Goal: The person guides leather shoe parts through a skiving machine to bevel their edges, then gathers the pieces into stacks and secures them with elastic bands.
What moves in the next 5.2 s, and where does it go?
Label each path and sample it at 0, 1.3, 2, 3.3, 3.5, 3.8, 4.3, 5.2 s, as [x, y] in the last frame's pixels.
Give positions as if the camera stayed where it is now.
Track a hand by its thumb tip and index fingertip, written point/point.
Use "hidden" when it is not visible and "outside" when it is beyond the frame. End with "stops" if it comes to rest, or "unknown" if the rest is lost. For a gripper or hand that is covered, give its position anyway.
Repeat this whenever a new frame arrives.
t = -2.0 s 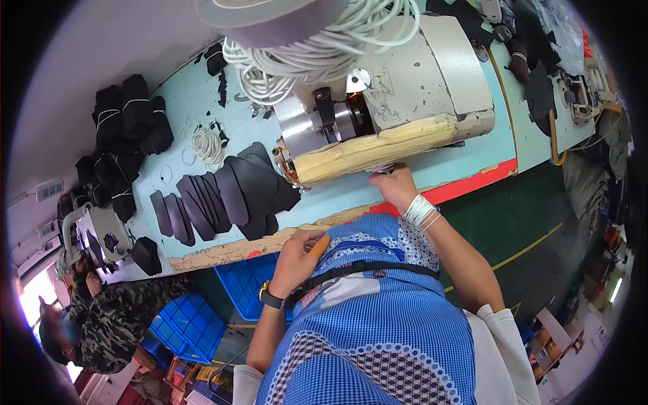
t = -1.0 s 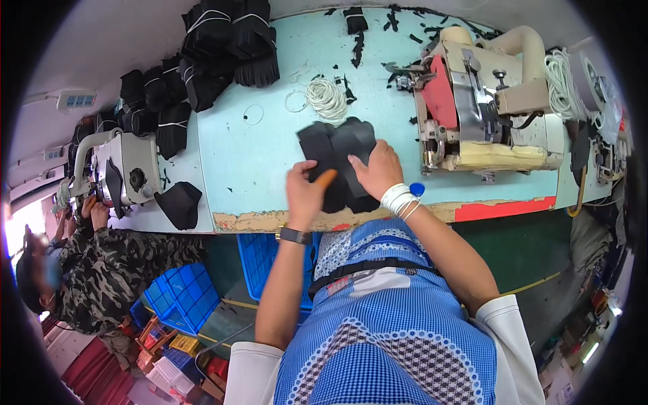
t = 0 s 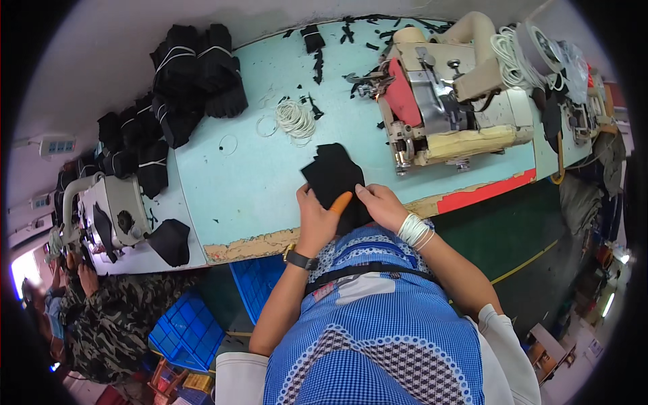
stack of black leather pieces: [336, 184] [335, 182] [332, 177] [341, 171] [339, 168] [340, 176] [331, 161] [323, 156]
left hand: [343, 196]/[330, 183] [334, 181]/[335, 183] [351, 218]/[345, 189] [288, 206]/[297, 203] [296, 195]/[311, 186] [334, 140]/[336, 136] [319, 189]/[323, 188] [331, 203]/[326, 162]
right hand: [357, 191]/[364, 198] [345, 188]/[356, 190] [346, 195]/[347, 176] [353, 188]/[353, 177] [352, 189]/[353, 176] [356, 186]/[349, 177] [356, 160]/[376, 157] [354, 187]/[362, 183]

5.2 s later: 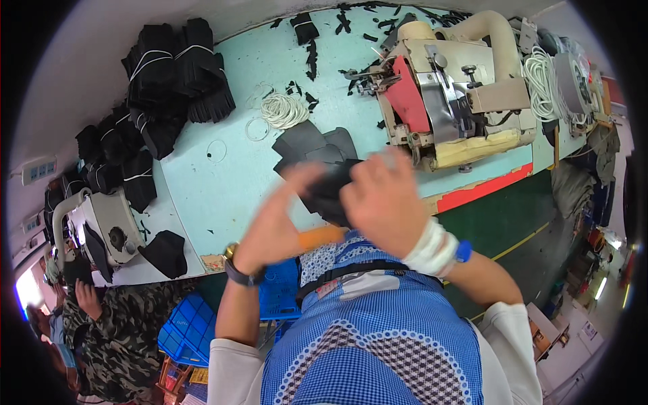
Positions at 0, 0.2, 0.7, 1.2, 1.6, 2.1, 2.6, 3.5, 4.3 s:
stack of black leather pieces: [324, 172] [319, 172] [315, 171] [326, 183] [336, 181] [335, 210] [299, 184] [378, 181] [431, 229]
left hand: [333, 219]/[326, 175] [308, 201]/[317, 196] [292, 186]/[283, 182] [330, 190]/[322, 180] [346, 199]/[338, 178] [349, 233]/[338, 200] [318, 198]/[299, 172] [333, 208]/[318, 191] [339, 165]/[349, 148]
right hand: [357, 201]/[365, 196] [346, 208]/[349, 184] [332, 177]/[354, 153] [346, 194]/[356, 175] [352, 198]/[351, 176] [345, 227]/[343, 184] [310, 228]/[311, 198] [376, 219]/[396, 175] [433, 256]/[422, 203]

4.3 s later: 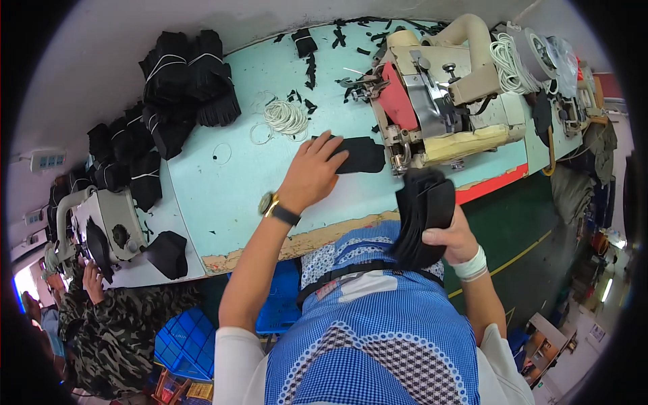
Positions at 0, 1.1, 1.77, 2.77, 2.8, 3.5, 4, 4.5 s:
stack of black leather pieces: [423, 218] [397, 224] [389, 229] [473, 250] [472, 247] [452, 174] [443, 187] [439, 197]
left hand: [334, 167]/[343, 150] [299, 147]/[253, 117] [319, 159]/[310, 123] [486, 255]/[483, 216] [485, 251]/[483, 213] [445, 158]/[437, 154] [423, 157]/[413, 154] [421, 164]/[416, 165]
right hand: [426, 243]/[412, 196] [409, 244]/[393, 197] [406, 253]/[377, 206] [477, 257]/[430, 248] [476, 253]/[429, 244] [469, 186]/[458, 165] [465, 179]/[450, 173] [491, 173]/[481, 161]

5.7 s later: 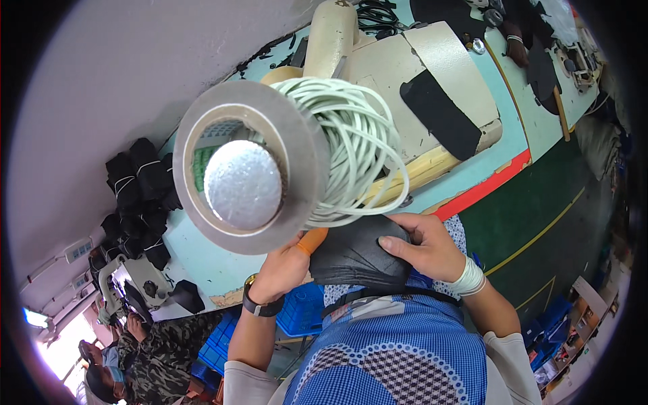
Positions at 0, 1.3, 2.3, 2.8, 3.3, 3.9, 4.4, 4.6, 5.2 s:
stack of black leather pieces: [359, 253] [366, 243] [377, 241] [370, 254] [372, 256] [379, 243] [387, 238] [343, 253] [361, 271]
left hand: [325, 230]/[330, 215] [317, 217]/[328, 215] [323, 214]/[331, 214] [322, 223]/[327, 221] [320, 218]/[328, 219] [315, 221]/[322, 225] [328, 219]/[330, 227] [320, 231]/[321, 234] [342, 262]/[346, 254]
right hand: [385, 242]/[377, 229] [386, 243]/[379, 223] [391, 238]/[387, 207] [386, 238]/[383, 206] [394, 237]/[392, 204] [393, 232]/[391, 199] [398, 232]/[398, 196] [455, 190]/[473, 145] [421, 136]/[466, 80]

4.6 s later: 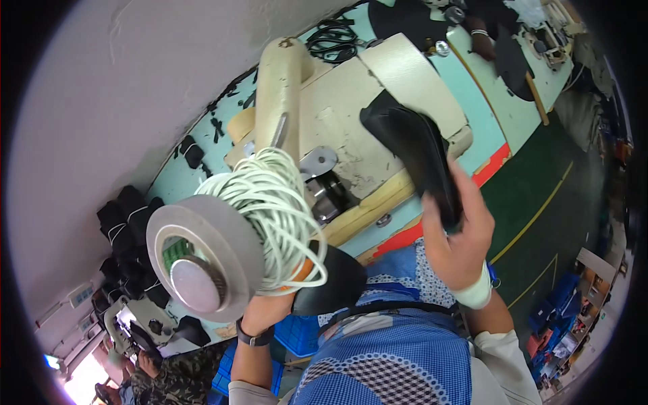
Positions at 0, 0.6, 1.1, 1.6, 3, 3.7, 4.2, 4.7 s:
stack of black leather pieces: [330, 279] [347, 296] [343, 273] [344, 253] [348, 251] [359, 242] [410, 169] [413, 92]
left hand: [305, 262]/[307, 263] [328, 289]/[332, 281] [305, 263]/[307, 242] [301, 250]/[313, 248] [296, 244]/[308, 250] [301, 243]/[314, 244] [409, 272]/[410, 243] [407, 279]/[401, 245]
right hand: [430, 208]/[442, 162] [390, 158]/[429, 95] [370, 269]/[360, 251] [370, 263]/[361, 245] [370, 263]/[363, 233] [374, 261]/[370, 231] [437, 205]/[438, 167] [421, 130]/[422, 90]

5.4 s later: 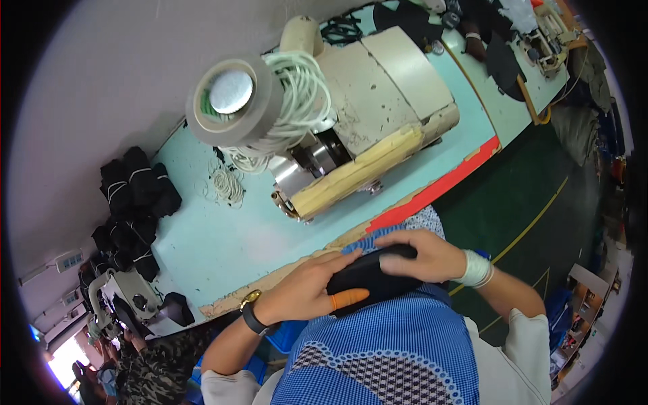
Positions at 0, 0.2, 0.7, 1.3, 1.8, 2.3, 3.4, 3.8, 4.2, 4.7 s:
stack of black leather pieces: [373, 277] [369, 281] [359, 271] [305, 270] [316, 260] [326, 250] [309, 257] [316, 261] hidden hidden
black leather piece: hidden hidden hidden hidden hidden [348, 158] [393, 97] stops
left hand: [366, 297]/[362, 257] [366, 293]/[362, 259] [349, 282]/[351, 252] [261, 231]/[271, 213] [266, 225]/[277, 215] [276, 214]/[281, 221] [291, 234]/[290, 236] [291, 210]/[287, 222] [255, 227]/[256, 213] [239, 217]/[248, 202]
right hand: [383, 263]/[380, 249] [373, 249]/[369, 251] [378, 239]/[365, 237] [359, 168]/[355, 154] [404, 119]/[401, 110] [376, 170]/[374, 158] [370, 221]/[372, 207] [353, 172]/[336, 141] [399, 177]/[395, 170] [409, 172]/[403, 162]

